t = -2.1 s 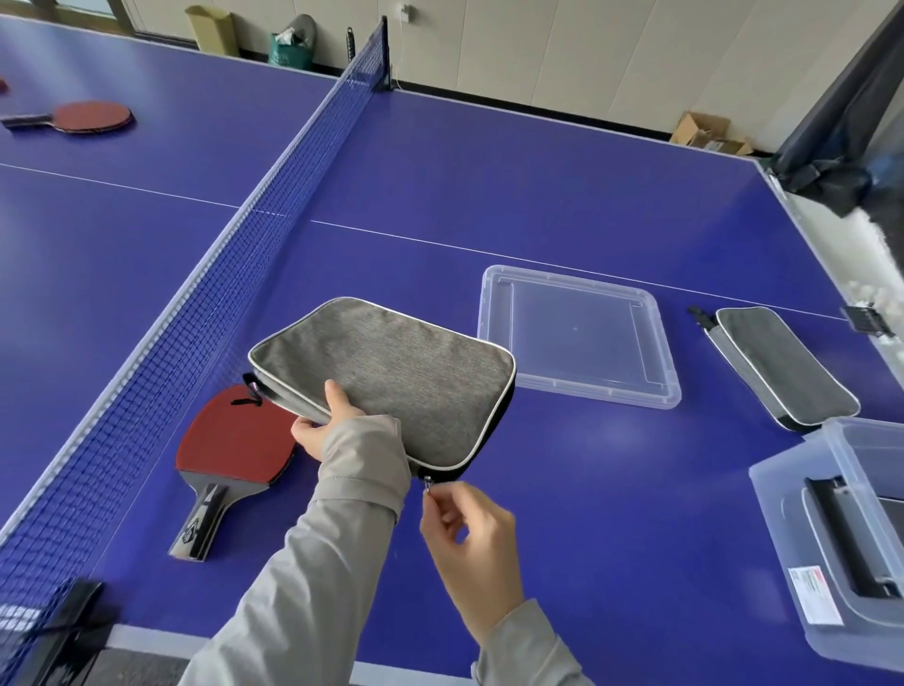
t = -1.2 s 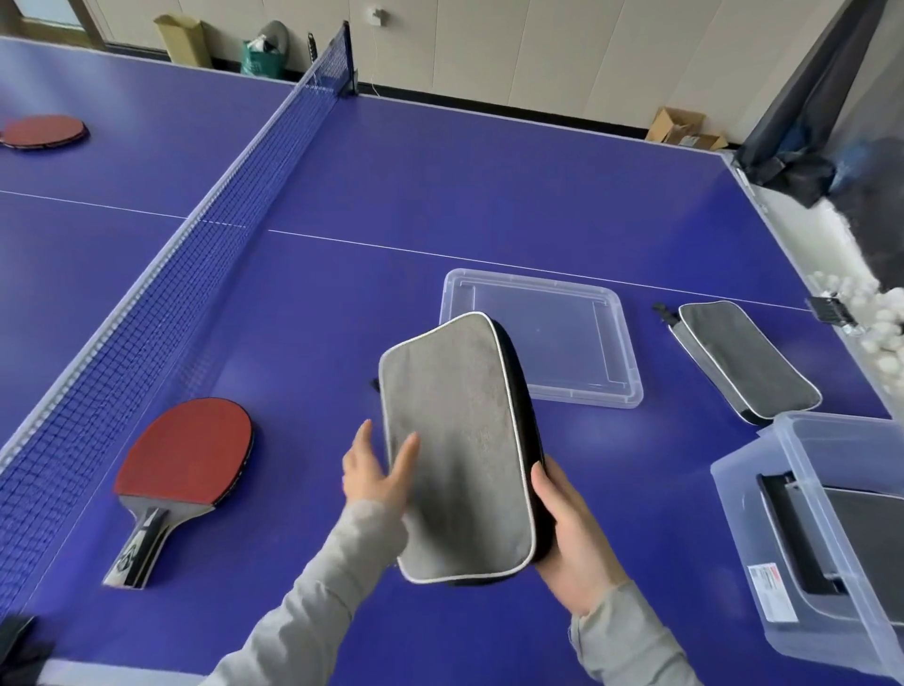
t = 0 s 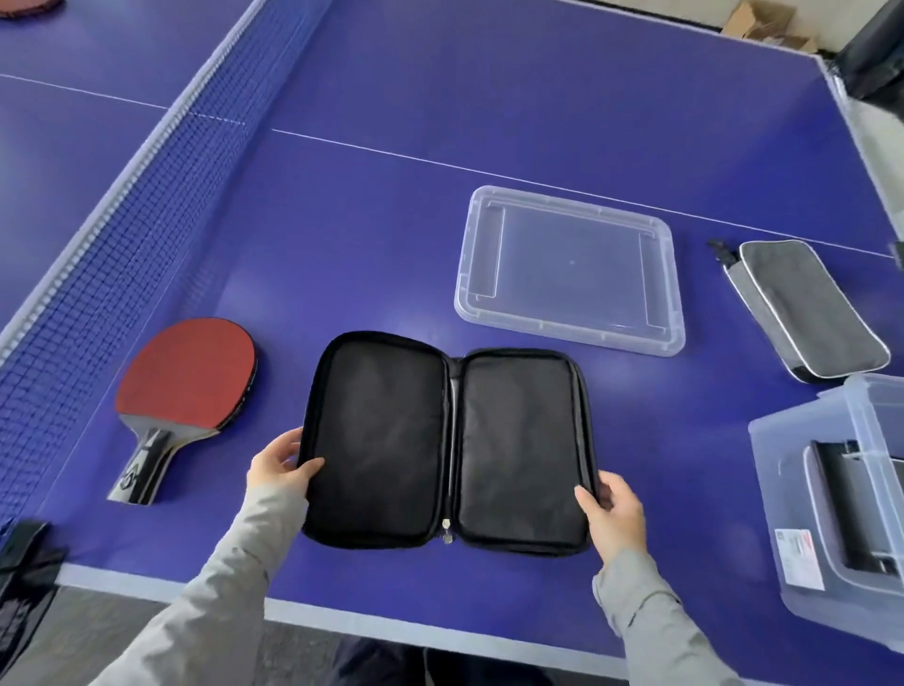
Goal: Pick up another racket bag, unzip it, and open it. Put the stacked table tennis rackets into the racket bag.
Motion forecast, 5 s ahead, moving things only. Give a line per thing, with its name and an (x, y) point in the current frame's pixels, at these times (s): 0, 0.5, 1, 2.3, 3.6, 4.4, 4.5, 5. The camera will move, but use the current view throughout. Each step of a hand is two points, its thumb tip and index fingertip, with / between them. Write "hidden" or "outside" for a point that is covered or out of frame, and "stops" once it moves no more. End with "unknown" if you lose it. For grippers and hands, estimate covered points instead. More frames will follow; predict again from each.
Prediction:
gray zippered racket bag: (449, 444) (450, 447) (447, 448) (447, 448) (447, 448) (450, 446) (465, 448) (530, 447)
red racket with short gray-black handle: (181, 392) (181, 392) (181, 392) (270, 367) (515, 428) (517, 431) (517, 431) hidden
left hand: (318, 466)/(317, 433) (322, 466)/(307, 441) (165, 461)/(112, 449) (263, 446)/(242, 460) (534, 504)/(496, 494) (325, 522)/(313, 485) (358, 532)/(346, 484) (584, 577)/(586, 522)
right hand: (576, 492)/(581, 478) (575, 500)/(588, 501) (572, 511)/(592, 504) (567, 517)/(586, 503) (569, 508)/(585, 497) (601, 543)/(620, 502) (601, 543)/(619, 502) (587, 457)/(594, 455)

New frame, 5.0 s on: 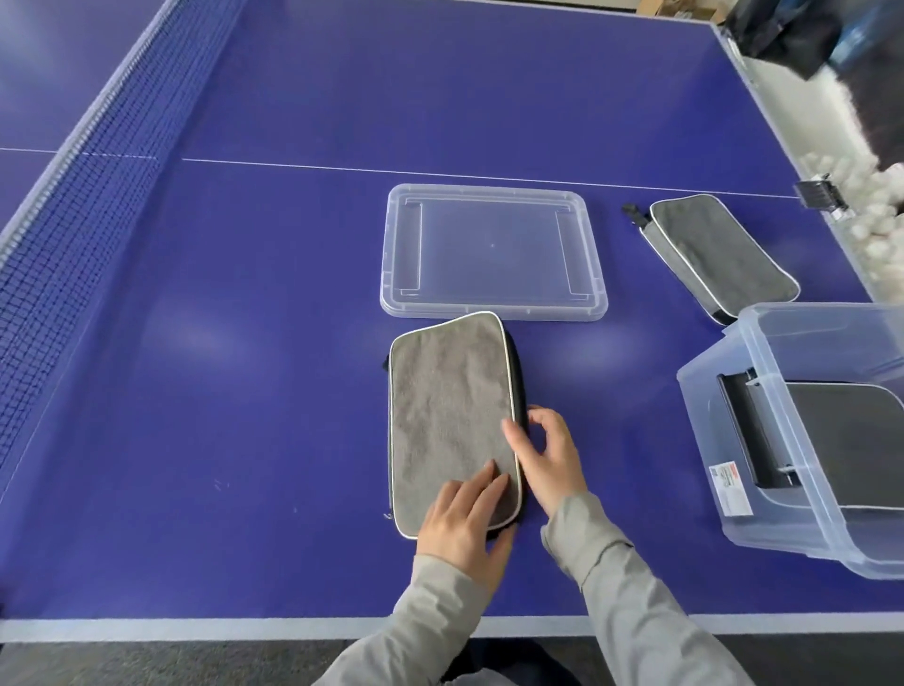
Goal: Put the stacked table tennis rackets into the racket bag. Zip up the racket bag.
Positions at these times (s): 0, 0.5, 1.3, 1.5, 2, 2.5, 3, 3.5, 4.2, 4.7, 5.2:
gray zippered racket bag: (455, 424) (457, 438) (466, 440) (471, 432) (451, 382) (420, 379) (409, 380) (432, 401) (426, 448) (388, 442) (387, 443)
left hand: (512, 538)/(507, 485) (412, 428)/(378, 418) (452, 431)/(418, 409) (456, 426)/(419, 409) (434, 387)/(397, 406) (411, 385)/(371, 408) (395, 388)/(358, 409) (398, 406)/(367, 388) (391, 459)/(377, 389) (366, 447)/(374, 367) (371, 445)/(369, 371)
right hand: (505, 424)/(513, 421) (514, 452)/(528, 433) (534, 445)/(533, 424) (546, 450)/(560, 424) (471, 485)/(506, 487) (478, 480)/(478, 485) (514, 467)/(521, 483) (564, 418)/(563, 417) (552, 362)/(552, 356) (500, 347)/(504, 345) (450, 323)/(451, 318)

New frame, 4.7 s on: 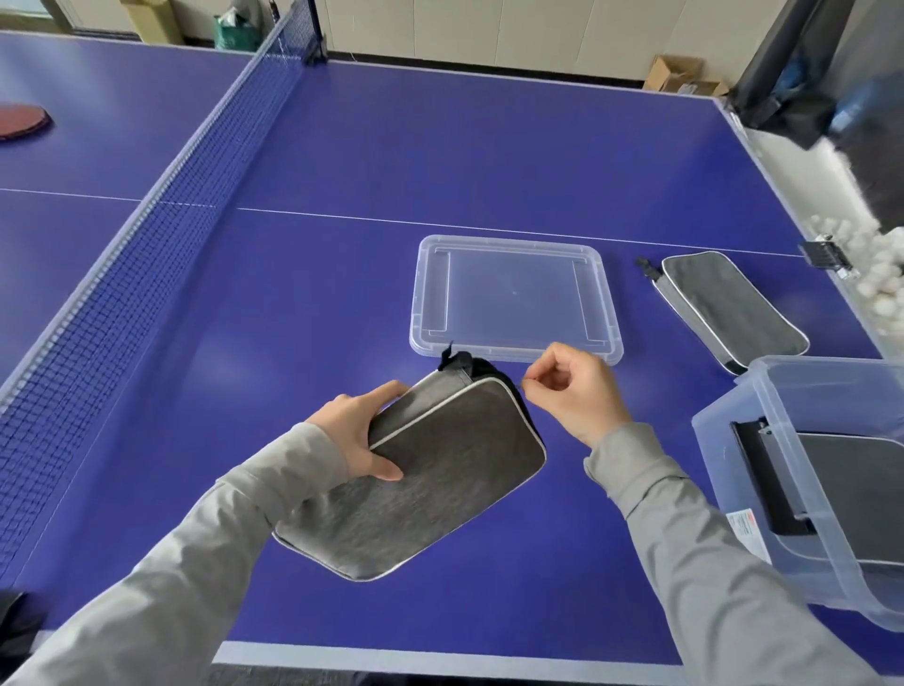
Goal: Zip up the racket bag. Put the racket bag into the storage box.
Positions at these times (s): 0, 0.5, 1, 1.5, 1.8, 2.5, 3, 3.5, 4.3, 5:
gray zippered racket bag: (421, 472) (418, 473) (370, 378) (383, 379) (429, 401) (525, 465) (841, 656) outside outside (882, 493)
left hand: (404, 475)/(412, 402) (407, 473)/(407, 405) (347, 395)/(316, 384) (359, 421)/(346, 405) (283, 415)/(306, 408) (426, 449)/(421, 388) (670, 608)/(618, 498) outside/(862, 514) (885, 482)/(821, 426) (818, 508)/(759, 461)
right hand: (527, 388)/(532, 385) (485, 364)/(485, 360) (462, 434)/(486, 415) (464, 416)/(492, 402) (517, 433)/(530, 419) (640, 495)/(648, 468) outside outside outside outside

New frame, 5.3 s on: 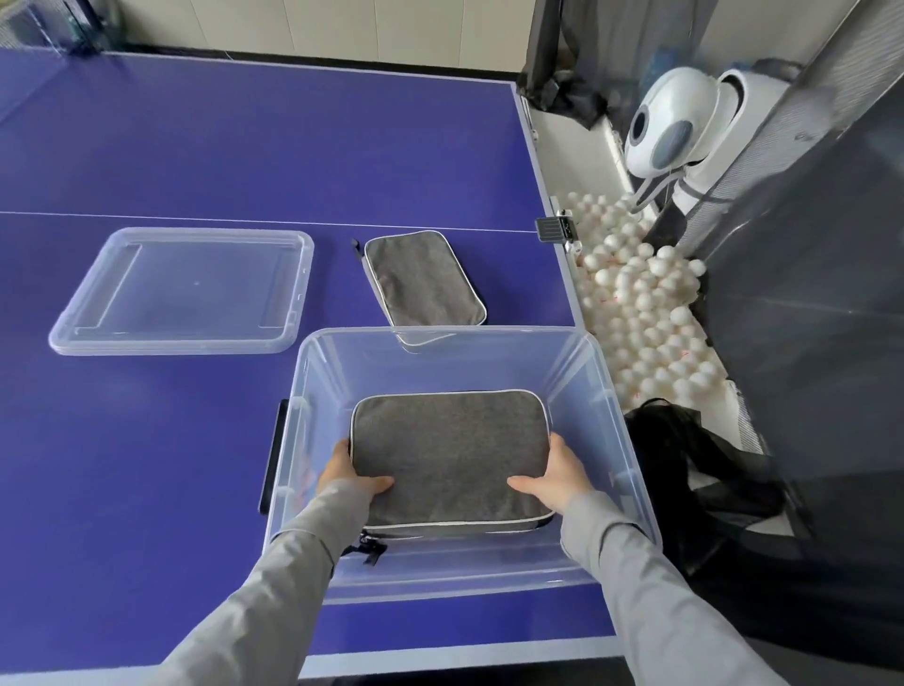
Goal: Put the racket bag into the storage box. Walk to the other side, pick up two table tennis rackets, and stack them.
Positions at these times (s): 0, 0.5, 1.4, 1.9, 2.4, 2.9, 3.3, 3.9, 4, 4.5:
left hand: (391, 481)/(358, 442) (401, 437)/(373, 401) outside outside outside outside unknown
right hand: (506, 481)/(540, 441) (521, 424)/(549, 387) (126, 567)/(119, 514) outside outside outside outside outside outside outside

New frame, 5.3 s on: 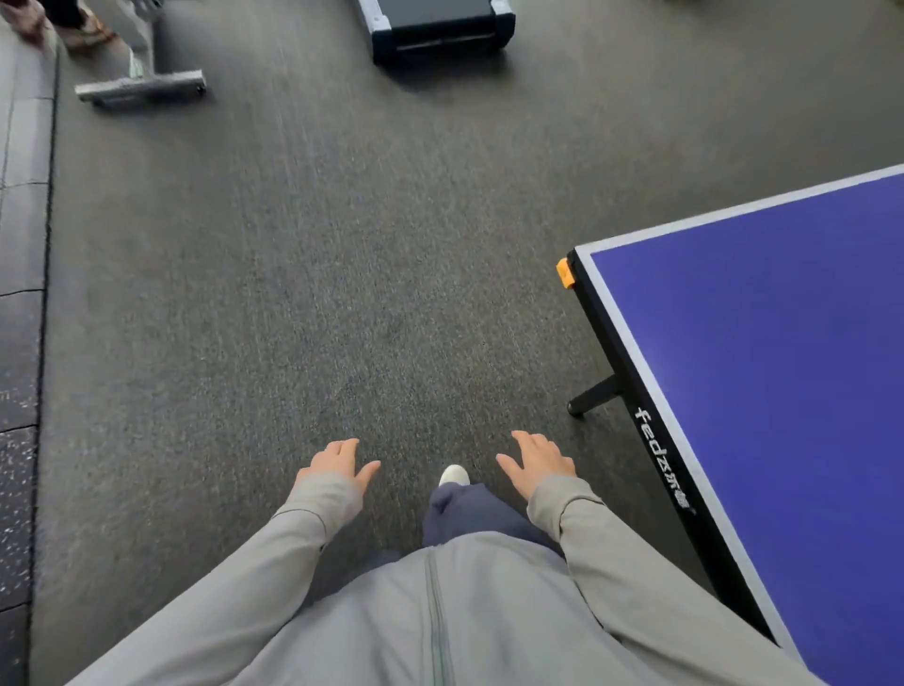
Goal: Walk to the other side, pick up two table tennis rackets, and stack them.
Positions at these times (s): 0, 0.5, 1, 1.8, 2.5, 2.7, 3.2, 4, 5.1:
left hand: (374, 456)/(352, 436) (410, 273)/(395, 264) (403, 144)/(393, 142) (557, 70)/(551, 70) (697, 45)/(695, 50) (733, 61)/(732, 66) (863, 92)/(861, 97) outside outside
right hand: (500, 452)/(514, 431) (508, 288)/(521, 281) (491, 178)/(507, 181) (608, 121)/(620, 137) (720, 95)/(728, 117) (754, 109)/(759, 132) (892, 122)/(895, 145) outside outside

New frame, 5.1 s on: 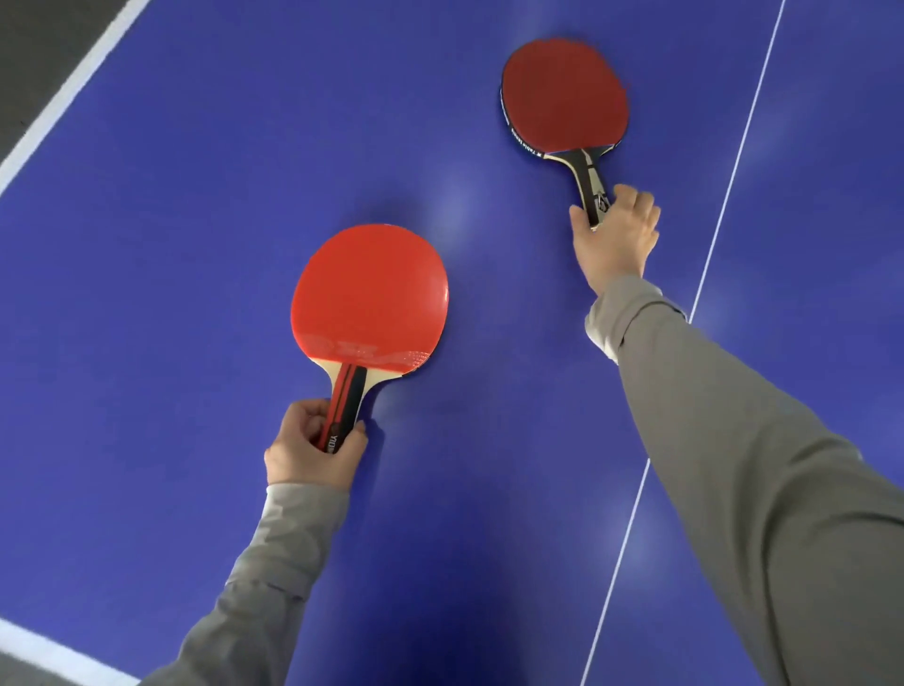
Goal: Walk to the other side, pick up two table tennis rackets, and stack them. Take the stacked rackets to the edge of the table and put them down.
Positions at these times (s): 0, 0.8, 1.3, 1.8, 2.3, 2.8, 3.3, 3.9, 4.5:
bright red racket with red-black handle: (366, 320) (345, 375) (420, 457) (429, 448) (434, 446) (422, 456) (447, 525) hidden hidden
dark red racket with black-beige handle: (569, 116) (566, 295) (550, 483) (444, 473) (440, 455) (427, 455) (452, 521) outside outside
left hand: (359, 424)/(341, 423) (348, 488)/(324, 489) (430, 575)/(401, 558) (406, 614)/(413, 543) (391, 626)/(414, 538) (429, 565)/(423, 551) (428, 644)/(419, 615) outside outside
right hand: (577, 206)/(618, 191) (549, 406)/(575, 405) (524, 604)/(553, 605) (418, 593)/(450, 587) (396, 576)/(441, 567) (501, 638)/(542, 594) outside outside outside

